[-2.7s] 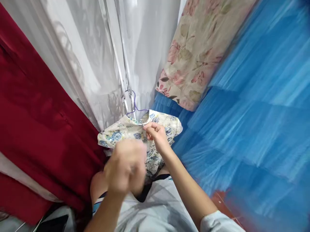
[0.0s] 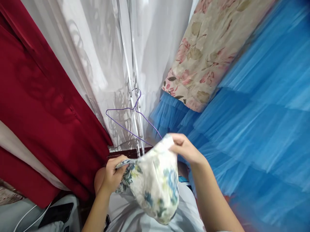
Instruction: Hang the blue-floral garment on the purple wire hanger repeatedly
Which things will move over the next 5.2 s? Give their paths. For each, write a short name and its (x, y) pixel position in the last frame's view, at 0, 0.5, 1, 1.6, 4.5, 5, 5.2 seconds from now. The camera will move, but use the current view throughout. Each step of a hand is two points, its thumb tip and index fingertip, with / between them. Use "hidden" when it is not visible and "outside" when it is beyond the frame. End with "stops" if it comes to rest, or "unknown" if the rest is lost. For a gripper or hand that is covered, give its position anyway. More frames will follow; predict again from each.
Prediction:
blue-floral white garment: (154, 180) (137, 151) (147, 152) (149, 144) hidden (130, 147) (130, 146)
purple wire hanger: (134, 111) (134, 111) (134, 111) (145, 107) hidden (135, 110) (135, 110)
left hand: (128, 161)/(126, 168) (124, 143)/(123, 142) (118, 149)/(114, 149) (121, 114)/(118, 110) unknown
right hand: (168, 147)/(167, 147) (146, 121)/(145, 124) (157, 119)/(156, 121) (162, 118)/(159, 118) (148, 164)/(147, 165) (139, 159)/(141, 164) (141, 160)/(141, 164)

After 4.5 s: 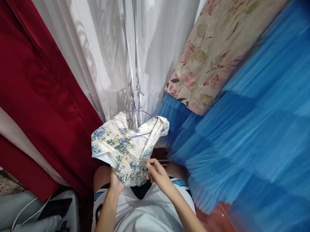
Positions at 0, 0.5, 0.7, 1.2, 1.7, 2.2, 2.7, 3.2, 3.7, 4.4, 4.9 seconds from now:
blue-floral white garment: hidden (130, 147) (130, 146) (131, 147) (132, 140) (136, 138) (133, 142) (133, 143) (133, 143) (134, 147) (135, 146)
right hand: (146, 165)/(145, 166) (138, 160)/(139, 165) (140, 161)/(140, 165) (144, 162)/(143, 166) (141, 165)/(141, 166) (143, 169)/(142, 169) (142, 156)/(145, 162) (141, 158)/(142, 163) (139, 125)/(140, 129) (138, 122)/(139, 126) (139, 122)/(140, 126)

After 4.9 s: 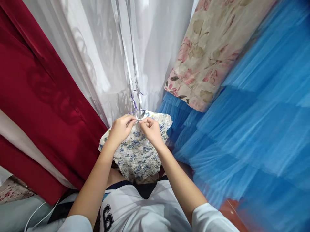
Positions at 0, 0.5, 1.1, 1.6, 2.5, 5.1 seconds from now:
blue-floral white garment: (137, 147) (133, 151) (150, 170) (151, 170) (128, 153) hidden
left hand: (137, 122)/(138, 121) (89, 139)/(89, 138) (147, 149)/(148, 150) (135, 173)/(136, 169) (113, 120)/(114, 116) unknown
right hand: (140, 123)/(141, 126) (141, 151)/(144, 153) (145, 167)/(144, 165) (158, 145)/(156, 146) (151, 138)/(146, 139) (149, 197)/(136, 188)

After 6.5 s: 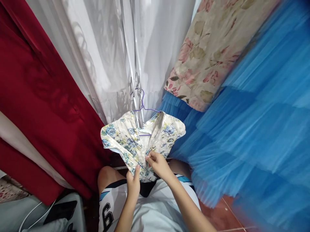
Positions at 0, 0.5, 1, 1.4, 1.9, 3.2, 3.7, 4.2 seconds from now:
blue-floral white garment: (141, 143) (142, 143) (142, 143) (142, 144) (141, 144) (142, 143) (147, 142) (154, 142)
left hand: (139, 165)/(137, 161) (145, 172)/(144, 170) (148, 168)/(146, 164) (147, 165)/(144, 162) (132, 157)/(122, 152) (109, 120)/(111, 119) (119, 118)/(115, 115) (126, 133)/(127, 134)
right hand: (146, 158)/(148, 162) (156, 160)/(158, 166) (149, 161)/(149, 168) (147, 126)/(145, 131) (147, 118)/(145, 124) (149, 157)/(150, 161) (143, 163)/(144, 169) (147, 158)/(148, 165)

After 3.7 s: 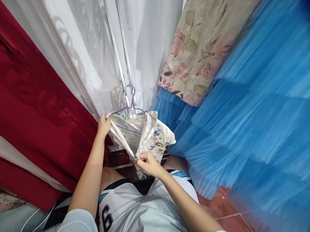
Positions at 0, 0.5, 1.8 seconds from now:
blue-floral white garment: (143, 140) (150, 141) (147, 162)
left hand: (112, 118)/(109, 115) (121, 133)/(122, 134) (119, 160)/(117, 160)
right hand: (139, 163)/(140, 169) (143, 157)/(144, 164) (165, 155)/(167, 157)

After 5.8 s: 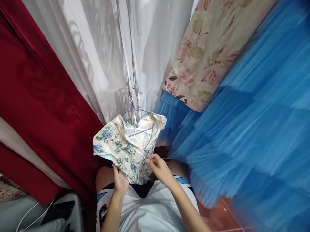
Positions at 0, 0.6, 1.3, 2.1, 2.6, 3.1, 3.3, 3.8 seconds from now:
blue-floral white garment: (131, 147) (132, 147) (133, 142) (133, 148) (142, 147) (147, 165) (146, 164) (162, 163)
left hand: (119, 162)/(126, 157) (126, 163)/(122, 160) (142, 164)/(140, 170) (124, 120)/(126, 120) (118, 145)/(118, 147) (149, 148)/(152, 148) (144, 150)/(142, 140) (145, 173)/(146, 168)
right hand: (147, 161)/(148, 161) (140, 158)/(141, 163) (139, 128)/(138, 131) (136, 133)/(138, 137) (140, 151)/(142, 154) (144, 158)/(142, 152) (144, 150)/(147, 159) (172, 134)/(171, 135)

